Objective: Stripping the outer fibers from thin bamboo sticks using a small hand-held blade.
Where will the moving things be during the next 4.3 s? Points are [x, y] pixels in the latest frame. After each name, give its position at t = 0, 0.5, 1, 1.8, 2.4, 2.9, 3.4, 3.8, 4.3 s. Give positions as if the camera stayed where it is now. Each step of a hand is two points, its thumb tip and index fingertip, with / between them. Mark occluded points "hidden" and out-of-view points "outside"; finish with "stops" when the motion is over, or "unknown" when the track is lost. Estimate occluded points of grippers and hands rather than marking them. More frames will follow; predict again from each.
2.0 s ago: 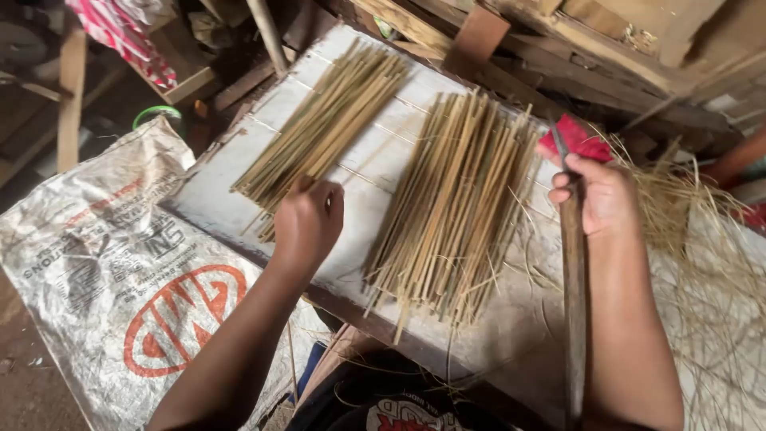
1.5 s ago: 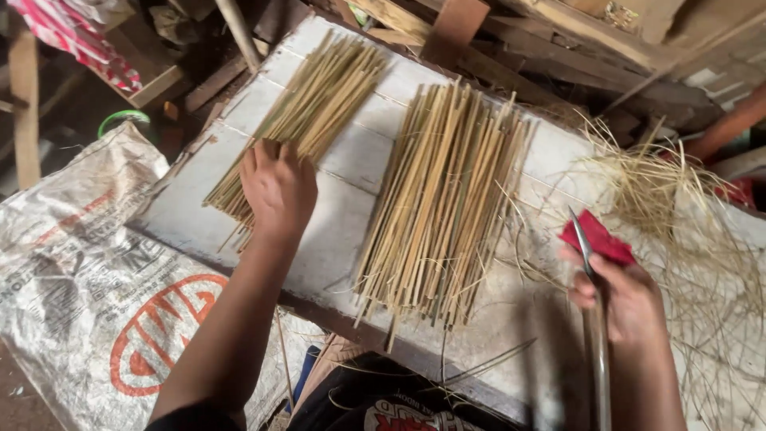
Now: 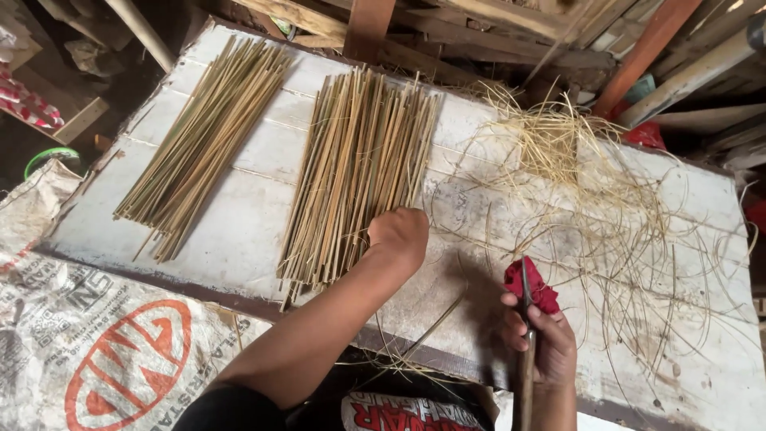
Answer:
long-handled knife: [528, 345] [515, 351] [502, 356] [479, 348] [456, 358] [448, 363] [483, 365] [616, 341] [606, 332]
thin bamboo stick: hidden [430, 234] [476, 275] [450, 289] [451, 286] [435, 300] [449, 288] [433, 289] [447, 283]
left hand: [401, 253]/[398, 245] [408, 261]/[410, 234] [407, 302]/[412, 293] [406, 308]/[414, 308] [407, 306]/[418, 307] [406, 320]/[412, 331] [400, 325]/[412, 329] [370, 326]/[379, 325] [377, 318]/[383, 319]
right hand: [527, 313]/[518, 302] [521, 310]/[496, 284] [491, 293]/[486, 253] [456, 294]/[435, 260] [427, 307]/[418, 313] [422, 322]/[402, 305] [456, 328]/[461, 276] [627, 276]/[623, 268] [622, 253]/[630, 242]

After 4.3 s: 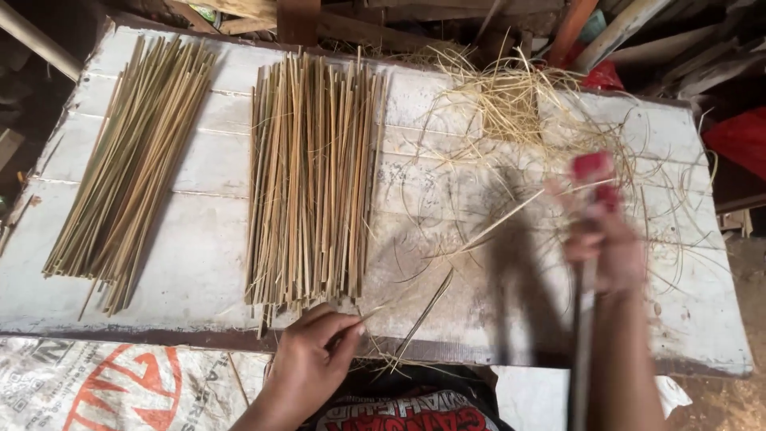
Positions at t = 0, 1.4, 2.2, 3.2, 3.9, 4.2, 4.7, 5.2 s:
long-handled knife: [585, 293] [543, 313] [447, 342] [489, 336] [527, 320] [546, 325] [578, 328] [563, 349]
thin bamboo stick: [421, 275] [428, 277] [424, 265] [360, 325] [366, 322] [372, 189] [468, 169] [475, 124]
left hand: [355, 327]/[361, 326] [359, 324]/[355, 325] [362, 294]/[364, 299] [376, 317]/[385, 311] [387, 322]/[394, 325] [438, 226]/[411, 219] [484, 170]/[480, 209] [472, 138]/[489, 143]
right hand: [590, 210]/[597, 198] [518, 230]/[513, 207] [409, 292]/[400, 283] [456, 266]/[448, 232] [513, 250]/[512, 231] [556, 258]/[514, 220] [597, 275]/[571, 267] [570, 308]/[560, 261]

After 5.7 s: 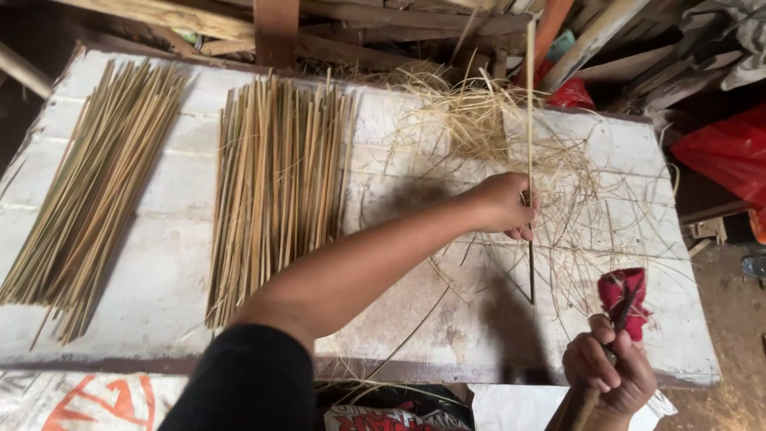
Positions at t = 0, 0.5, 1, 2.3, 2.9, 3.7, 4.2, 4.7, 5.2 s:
long-handled knife: [601, 371] [597, 354] [574, 342] [526, 343] [508, 334] [421, 365] [437, 357] [466, 348] [505, 327]
thin bamboo stick: [530, 162] [410, 7] [387, 10] [406, 308] [393, 299] [373, 308] [379, 310] [375, 315] [376, 319]
tangled clump of bamboo shavings: [481, 117] [432, 55] [425, 67] [420, 81] stops
left hand: [534, 212]/[537, 211] outside/[414, 18] [396, 32]/[404, 46] [396, 320]/[400, 315] [400, 340]/[397, 274] [360, 312]/[371, 307] [361, 326]/[369, 321] [350, 338]/[360, 340] [350, 346]/[362, 333]
right hand: [621, 332]/[610, 336] [608, 328]/[608, 292] [582, 319]/[579, 282] [525, 282]/[509, 257] [505, 266]/[493, 262] [387, 324]/[371, 297] [407, 305]/[388, 279] [432, 281]/[415, 244] [477, 247]/[461, 216]

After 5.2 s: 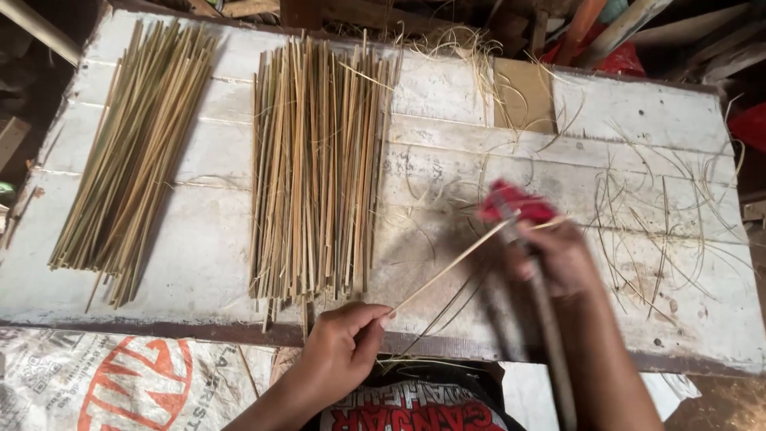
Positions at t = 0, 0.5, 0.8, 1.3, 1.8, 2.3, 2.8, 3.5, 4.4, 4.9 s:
long-handled knife: [545, 311] [574, 298] [464, 336] [485, 334] [501, 329] [465, 327] [486, 311] [426, 339] [325, 208] [343, 209]
thin bamboo stick: [409, 298] [403, 308] [410, 286] [394, 290] [393, 293] [395, 281] [347, 280] [359, 289] [116, 167] hidden
left hand: [383, 324]/[395, 312] [384, 333]/[387, 338] [395, 301]/[400, 300] [393, 294]/[396, 291] [384, 297]/[387, 298] [386, 282]/[387, 287] [318, 296]/[329, 293] [348, 289]/[355, 297] [144, 189]/[152, 186] [182, 165]/[192, 159]
right hand: [519, 228]/[500, 193] [553, 198]/[557, 167] [432, 290]/[412, 262] [455, 275]/[432, 239] [469, 267]/[453, 232] [435, 278]/[417, 243] [452, 241]/[443, 204] [385, 291]/[387, 289] [231, 131]/[240, 127] [262, 147]/[258, 144]

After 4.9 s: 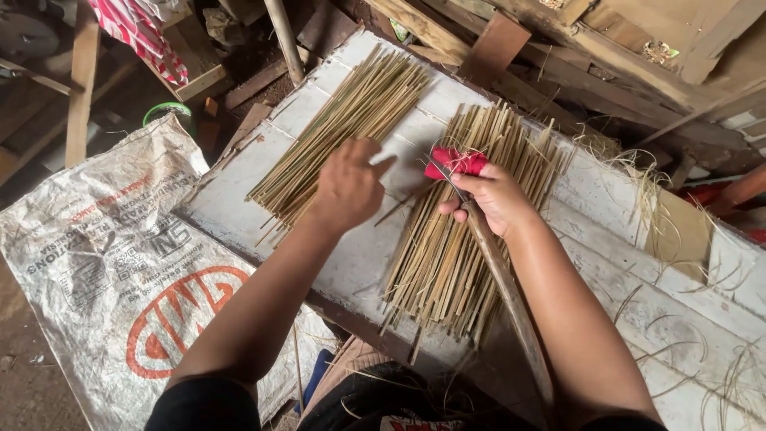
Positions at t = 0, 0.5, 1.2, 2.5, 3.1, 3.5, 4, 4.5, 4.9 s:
long-handled knife: [497, 263] [580, 345] outside outside outside outside outside outside outside
thin bamboo stick: [429, 180] [444, 187] [438, 182] [520, 383] [517, 387] [521, 379] [525, 381] [523, 371] [501, 374]
left hand: [377, 165]/[385, 163] [382, 216]/[380, 218] [404, 212]/[387, 196] [509, 392]/[521, 389] [503, 395]/[504, 402] [509, 389]/[519, 387] [507, 392]/[523, 390] [505, 380]/[515, 386] [480, 382]/[493, 377]
right hand: [453, 182]/[451, 178] [562, 263]/[563, 267] [670, 420]/[668, 400] [573, 385]/[574, 345] [600, 370]/[588, 338] [559, 385]/[535, 337] [575, 383]/[548, 341] [631, 377]/[654, 317] [759, 405]/[750, 372]

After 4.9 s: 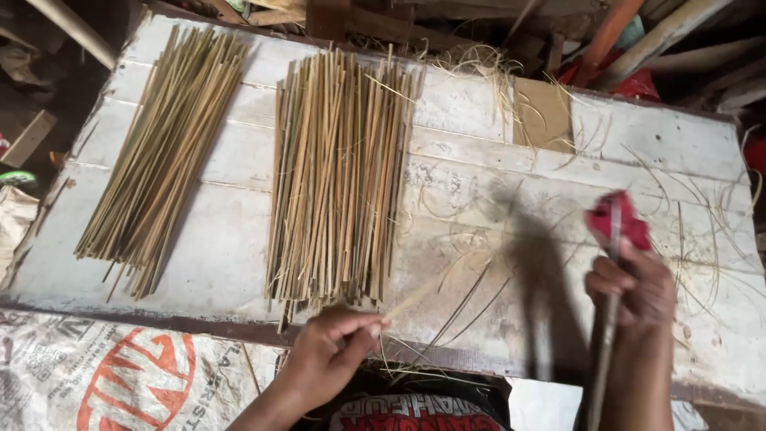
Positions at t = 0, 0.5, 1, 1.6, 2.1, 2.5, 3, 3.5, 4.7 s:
long-handled knife: [607, 317] [489, 348] [474, 347] [582, 308] [549, 324] [562, 313] [568, 307] [566, 311] [542, 328]
thin bamboo stick: [383, 321] [364, 308] [439, 278] [383, 305] [392, 313] [395, 312] [392, 309] [390, 308] [324, 302]
left hand: [374, 335]/[386, 325] [427, 302]/[425, 290] [404, 343]/[392, 355] [375, 325]/[384, 307] [383, 327]/[391, 331] [385, 323]/[389, 330] [381, 316]/[384, 326] [378, 315]/[378, 326] [300, 307]/[315, 318]
right hand: [621, 244]/[610, 218] [475, 295]/[458, 263] [445, 298]/[425, 272] [585, 231]/[599, 174] [530, 251]/[524, 220] [556, 228]/[552, 191] [569, 238]/[556, 190] [563, 240]/[576, 247] [535, 269]/[522, 223]

